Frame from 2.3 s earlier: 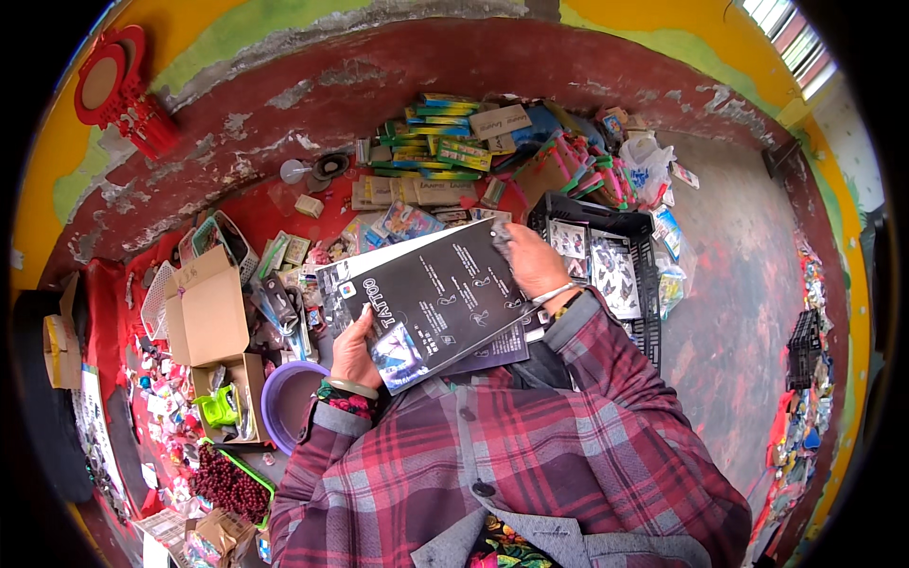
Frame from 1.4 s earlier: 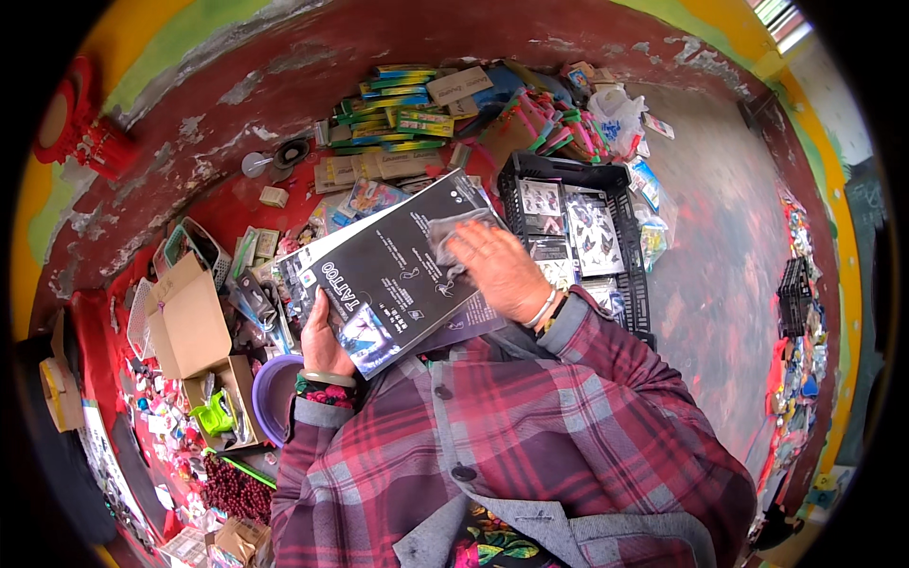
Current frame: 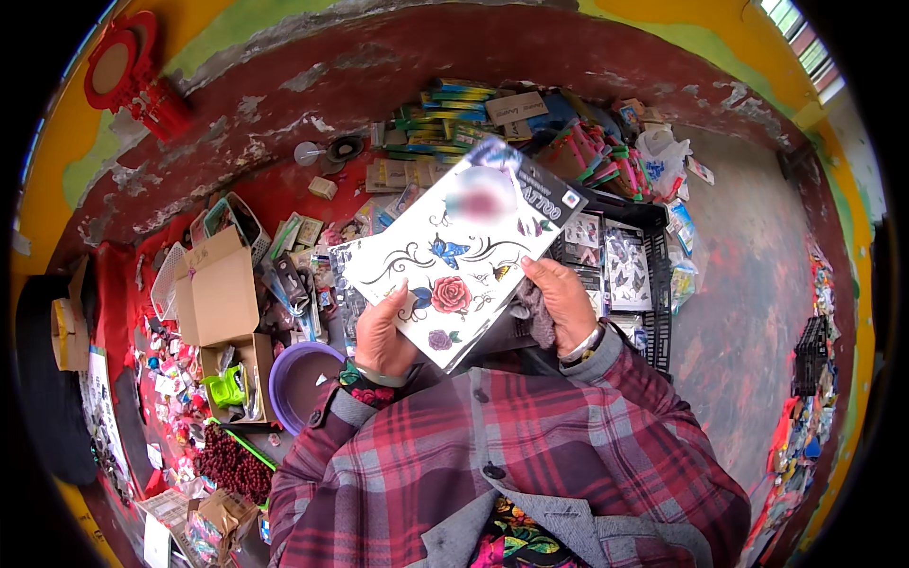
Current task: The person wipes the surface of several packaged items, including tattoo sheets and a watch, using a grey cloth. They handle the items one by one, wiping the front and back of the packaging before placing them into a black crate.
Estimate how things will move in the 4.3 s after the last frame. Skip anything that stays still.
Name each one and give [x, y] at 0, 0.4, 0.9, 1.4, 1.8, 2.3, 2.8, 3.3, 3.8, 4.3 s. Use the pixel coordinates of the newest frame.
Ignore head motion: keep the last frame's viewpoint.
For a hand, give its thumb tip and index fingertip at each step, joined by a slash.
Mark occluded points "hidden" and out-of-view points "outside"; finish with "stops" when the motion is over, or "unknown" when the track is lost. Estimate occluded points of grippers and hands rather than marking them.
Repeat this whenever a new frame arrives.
rose tattoo sheet pack: [462, 256] [452, 280] [462, 275] [459, 278] [463, 274] [462, 277] [454, 269] [455, 282] [466, 269] [458, 278]
grey cloth: [533, 308] [557, 245] [435, 244] [572, 184] [415, 313] [562, 236] [376, 295] [501, 197] [406, 317] [549, 234]
left hand: [395, 287]/[408, 263] [394, 287]/[412, 275] [398, 292]/[413, 278] [404, 297]/[414, 283] [381, 280]/[413, 273] [382, 279]/[408, 269] [335, 285]/[382, 268] [398, 292]/[411, 277] [379, 283]/[408, 279] [384, 284]/[406, 271]
right hand: [529, 263]/[515, 271] [564, 245]/[554, 221] [451, 287]/[425, 262] [573, 202]/[567, 176] [458, 342]/[427, 325] [578, 244]/[567, 225] [407, 326]/[370, 308] [512, 221]/[501, 205] [454, 336]/[424, 326] [566, 258]/[552, 233]

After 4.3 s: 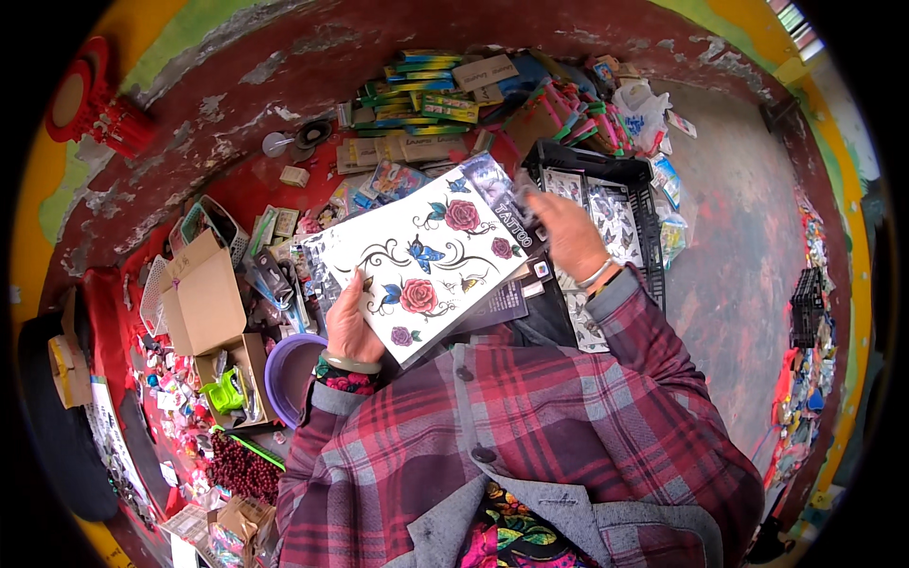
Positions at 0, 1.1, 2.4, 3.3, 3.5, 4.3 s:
rose tattoo sheet pack: [432, 256] [502, 153] [621, 225] [612, 221] stops
grey cloth: [527, 199] [485, 288] [485, 288] [463, 285] [474, 286] [496, 289]
left hand: [356, 271]/[378, 253] [291, 208]/[336, 180] [302, 258]/[316, 275] [291, 271]/[312, 285] [293, 313]/[317, 321] [361, 358]/[369, 357]
right hand: [547, 222]/[529, 197] [628, 184]/[616, 172] [621, 260]/[619, 260] [484, 309]/[465, 275] [492, 302]/[473, 272] [514, 270]/[497, 252]

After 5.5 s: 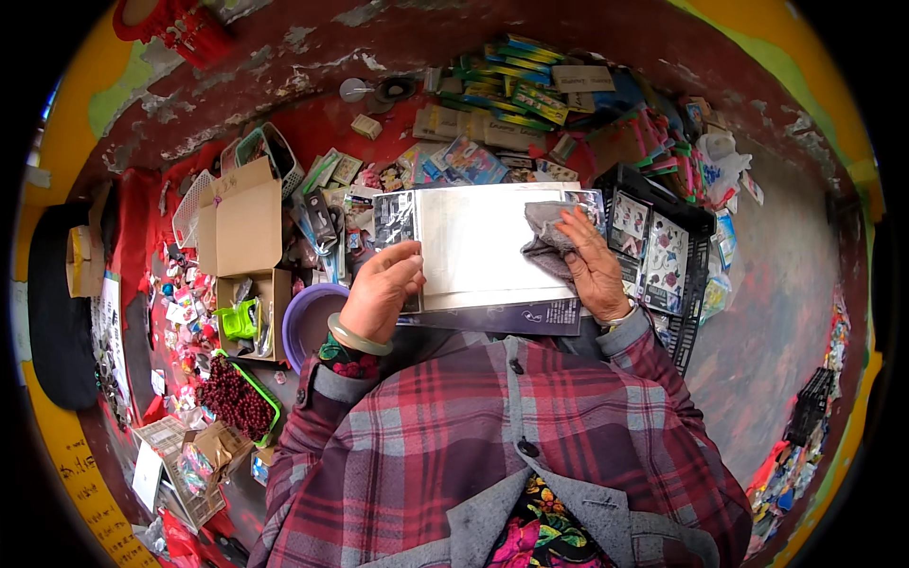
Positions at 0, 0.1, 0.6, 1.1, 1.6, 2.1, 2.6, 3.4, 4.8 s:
grey cloth: [548, 237] [547, 238] [541, 241] [503, 225] [616, 209] [459, 270] [592, 238] [630, 270] [596, 201]
scorpion tattoo sheet pack: [497, 241] [496, 241] [494, 240] [505, 252] [507, 246] [508, 235] [502, 242] [573, 183] [516, 253]
left hand: [419, 259]/[423, 248] [428, 260]/[435, 256] [434, 224]/[458, 216] [447, 239]/[462, 227] [445, 237]/[461, 226] [439, 233]/[467, 228] [450, 245]/[458, 227] [393, 237]/[458, 200] [465, 269]/[480, 254]
right hand: [567, 254]/[561, 226] [567, 254]/[561, 226] [565, 236]/[553, 203] [497, 261]/[489, 225] [630, 226]/[629, 199] [490, 305]/[466, 275] [614, 270]/[608, 237] [651, 209]/[637, 205] [613, 219]/[606, 195]

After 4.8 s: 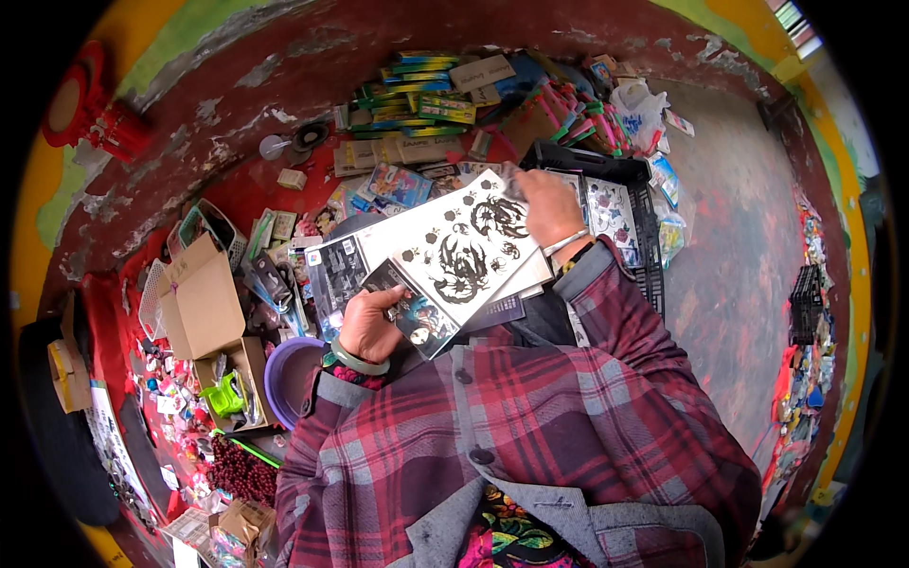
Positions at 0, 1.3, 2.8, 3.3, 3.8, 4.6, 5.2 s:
grey cloth: [514, 185] [490, 288] [473, 285] stops
scorpion tattoo sheet pack: [452, 258] [373, 216] [621, 250] [626, 211] [609, 214] hidden hidden
long black watch box: [270, 280] hidden hidden hidden hidden [278, 280] [277, 261]
left hand: [402, 287]/[413, 269] [291, 298]/[293, 266] [357, 250]/[372, 247] [355, 246]/[370, 242] [364, 250]/[388, 246] [285, 293]/[277, 310] [264, 267]/[270, 262]
right hand: [532, 196]/[519, 176] [511, 267]/[503, 221] [628, 262]/[625, 259] [610, 247]/[610, 255] [621, 207]/[616, 209] [449, 259]/[444, 229] [450, 261]/[442, 233]

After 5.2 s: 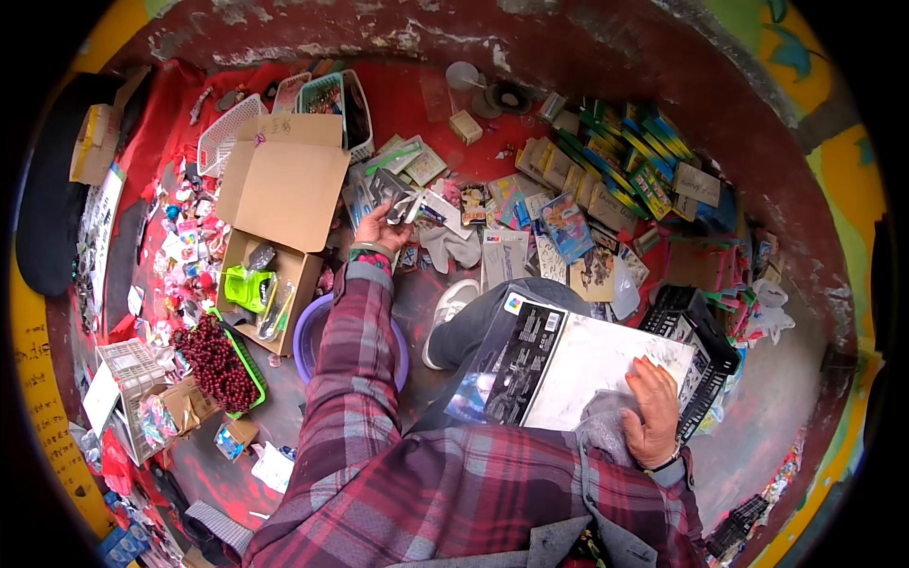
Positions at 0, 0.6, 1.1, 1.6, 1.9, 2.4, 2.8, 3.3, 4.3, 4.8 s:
long black watch box: [395, 196] [619, 413] [706, 423] [692, 463] [665, 447] [637, 437] [640, 439] [614, 406] [614, 404] [601, 431]
black and white wristwatch: hidden hidden hidden [659, 411] [632, 399] [606, 394] [605, 397] [594, 374] [643, 447] [678, 437]
left hand: [384, 203]/[393, 200] [602, 361]/[619, 326] [661, 440]/[674, 402] [655, 438]/[671, 395] [610, 394]/[630, 365] [575, 382]/[599, 357] [576, 387]/[602, 360] [551, 357]/[581, 329] [556, 350]/[578, 330] [553, 388]/[525, 413]
right hand: [620, 412]/[629, 380] [648, 429]/[663, 408] [667, 416]/[667, 386] [663, 423]/[663, 388] [638, 436]/[653, 404] [620, 434]/[629, 415] [622, 436]/[624, 419] [637, 424]/[639, 417] [652, 460]/[648, 435] [682, 468]/[687, 421]

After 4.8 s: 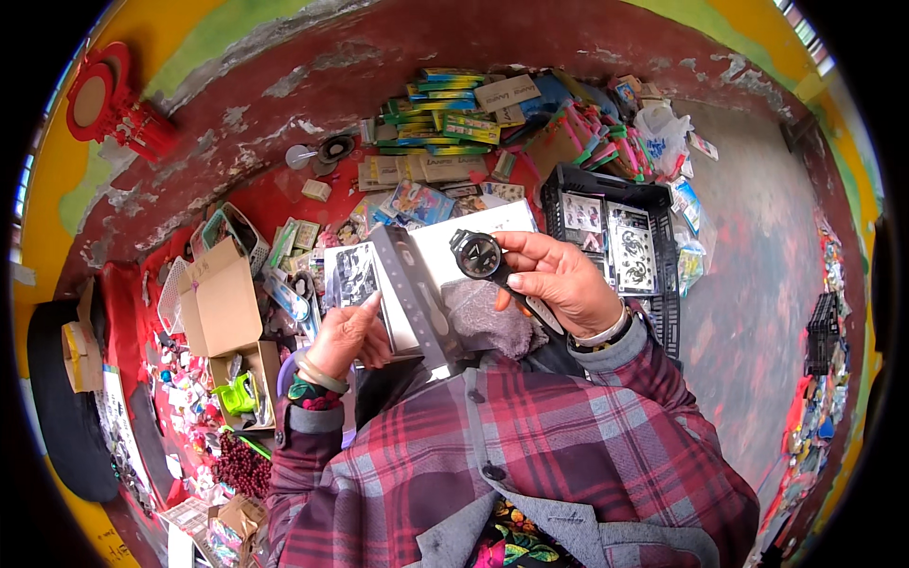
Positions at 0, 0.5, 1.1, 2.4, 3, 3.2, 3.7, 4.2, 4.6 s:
long black watch box: [415, 301] [411, 345] stops
black and white wristwatch: [479, 256] [440, 271] [407, 266] [406, 266] [403, 265] [404, 266] [405, 267] [404, 267] hidden
left hand: [373, 298]/[382, 334] [398, 266]/[438, 251] [372, 252]/[408, 232] [369, 251]/[408, 231] [367, 251]/[405, 231] [371, 252]/[403, 230] [377, 258]/[391, 224] [376, 258]/[394, 226] unknown
right hand: [514, 279]/[487, 239] [474, 297]/[446, 245] [468, 321]/[443, 309] [468, 331]/[438, 314] [468, 326]/[440, 310] [468, 324]/[442, 313] stops

